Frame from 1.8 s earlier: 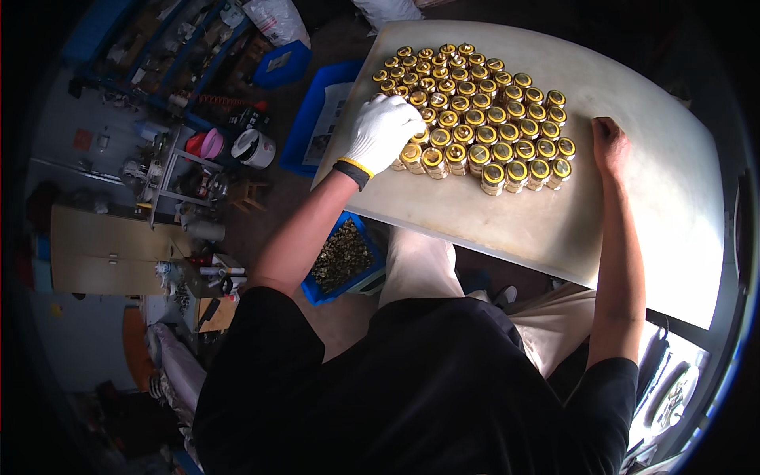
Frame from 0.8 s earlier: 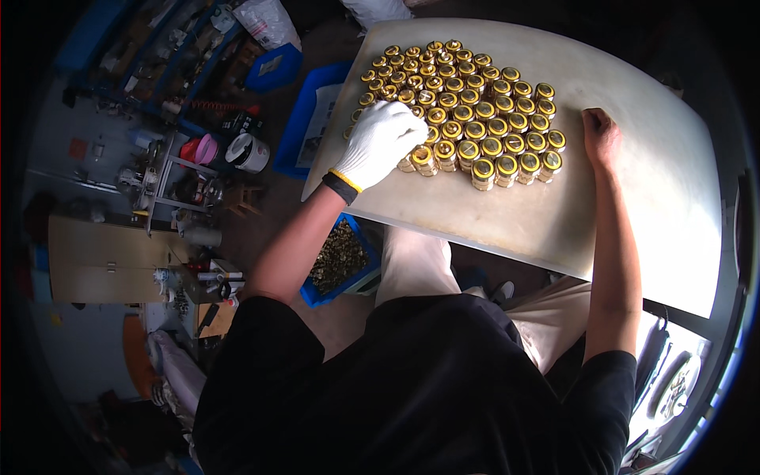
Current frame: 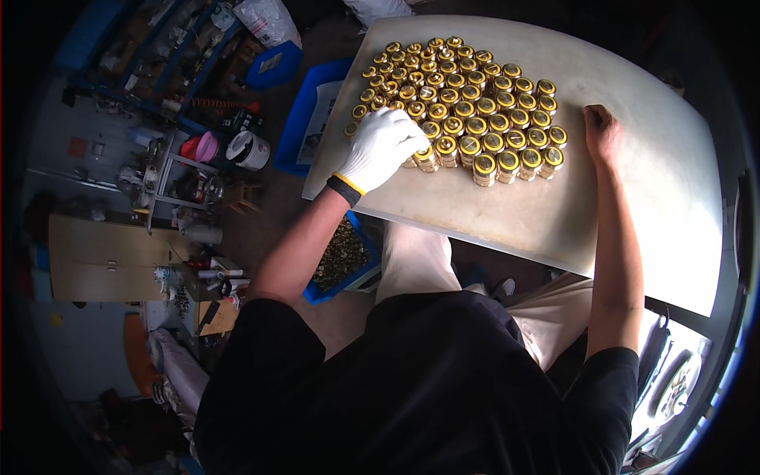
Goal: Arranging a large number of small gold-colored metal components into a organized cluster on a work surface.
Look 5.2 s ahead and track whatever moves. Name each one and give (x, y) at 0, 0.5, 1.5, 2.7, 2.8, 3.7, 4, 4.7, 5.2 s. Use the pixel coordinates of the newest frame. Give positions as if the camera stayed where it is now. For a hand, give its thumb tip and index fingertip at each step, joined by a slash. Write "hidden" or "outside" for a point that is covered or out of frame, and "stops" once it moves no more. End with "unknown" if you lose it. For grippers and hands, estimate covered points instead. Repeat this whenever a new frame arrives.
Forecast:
left hand: (421, 144)/(421, 145) (423, 142)/(422, 143) (337, 119)/(334, 121) stops
right hand: (586, 107)/(587, 107) (585, 106)/(587, 106) (447, 142)/(445, 137) (454, 134)/(453, 129) (457, 126)/(456, 121) (461, 119)/(455, 114) (463, 126)/(458, 121) stops

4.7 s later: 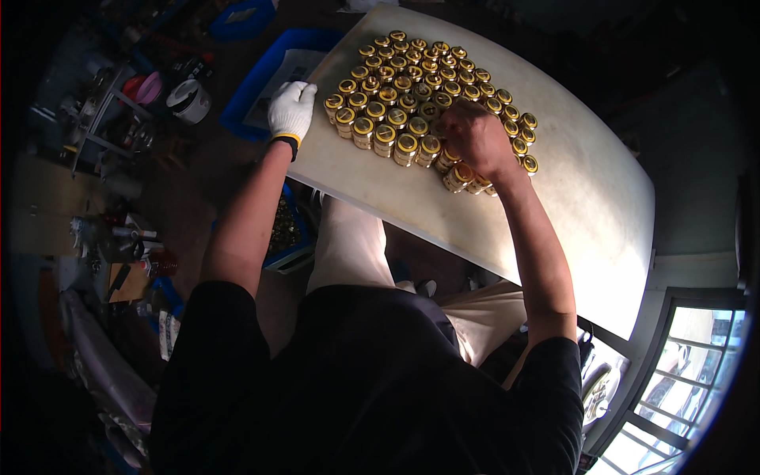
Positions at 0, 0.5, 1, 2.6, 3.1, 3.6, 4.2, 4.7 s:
right hand: (450, 130)/(446, 124) (448, 129)/(446, 125) (435, 112)/(434, 105) (412, 98)/(411, 96) (398, 102)/(398, 93) (393, 95)/(392, 88) (373, 90)/(375, 92) (352, 84)/(356, 87)

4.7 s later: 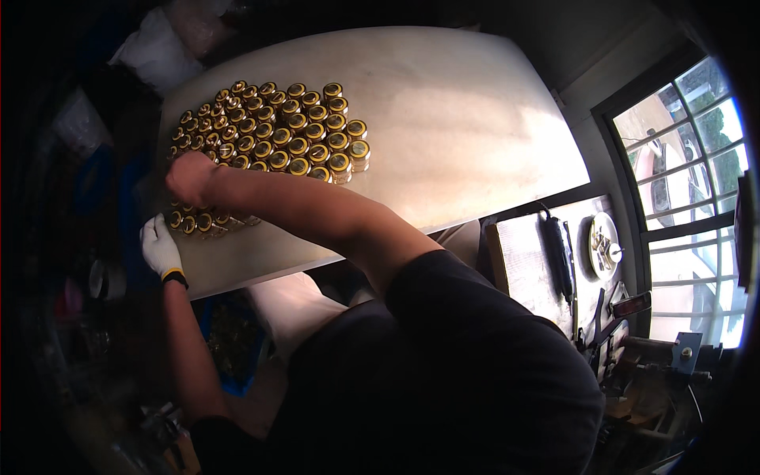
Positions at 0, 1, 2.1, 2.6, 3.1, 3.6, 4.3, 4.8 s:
right hand: (184, 188)/(189, 185) (209, 176)/(207, 173) (204, 155)/(197, 150) (214, 150)/(210, 151) (212, 143)/(211, 141) (223, 141)/(225, 139) (229, 130)/(235, 126) (234, 140)/(237, 135)

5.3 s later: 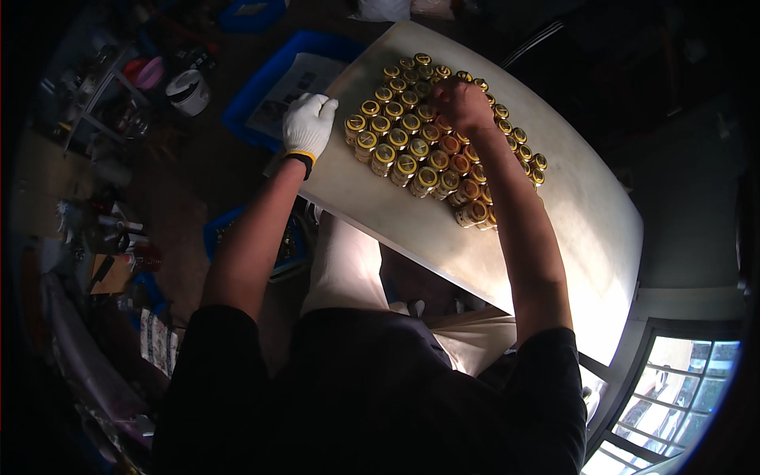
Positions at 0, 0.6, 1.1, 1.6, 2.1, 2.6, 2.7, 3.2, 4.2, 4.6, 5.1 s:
right hand: (435, 98)/(436, 99) (445, 103)/(446, 101) (453, 88)/(453, 89) (457, 85)/(464, 92) (457, 87)/(462, 90) (461, 107)/(460, 104) (459, 109)/(457, 106) (461, 103)/(462, 105) (441, 90)/(444, 85) (442, 83)/(442, 83) (464, 68)/(462, 70)

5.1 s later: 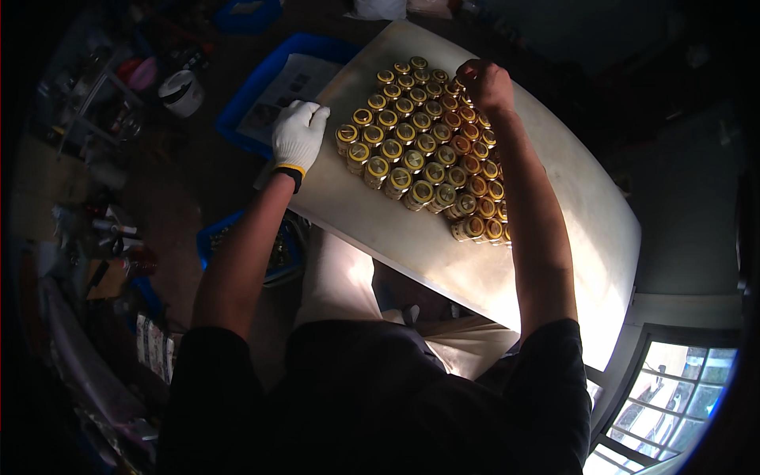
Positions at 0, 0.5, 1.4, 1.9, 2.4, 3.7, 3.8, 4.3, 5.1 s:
right hand: (462, 71)/(460, 73) (454, 82)/(455, 80) (439, 74)/(440, 69) (444, 74)/(445, 74) (442, 78)/(442, 73) (461, 80)/(464, 79) (461, 80)/(464, 79) (484, 80)/(482, 80) (474, 89)/(476, 86)

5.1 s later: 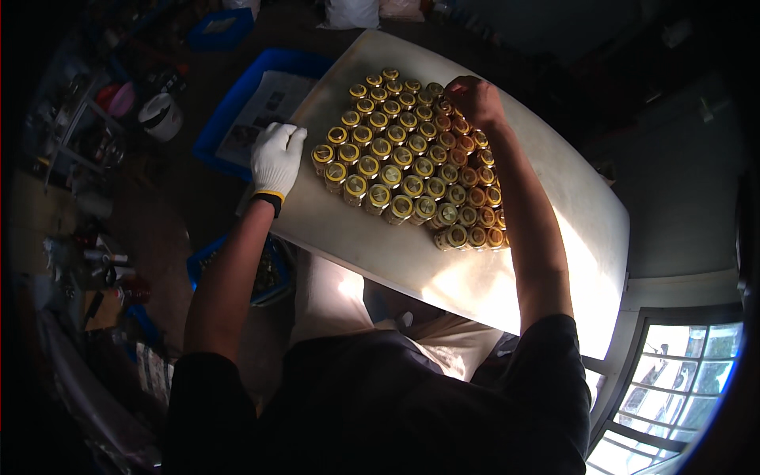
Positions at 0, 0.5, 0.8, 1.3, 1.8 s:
left hand: (302, 131)/(296, 133) (302, 131)/(297, 132) (302, 131)/(296, 132) (302, 129)/(295, 130) (281, 118)/(282, 119)
right hand: (449, 95)/(451, 91) (448, 107)/(451, 104) (448, 103)/(447, 103) (483, 108)/(484, 103) (552, 326)/(554, 318)

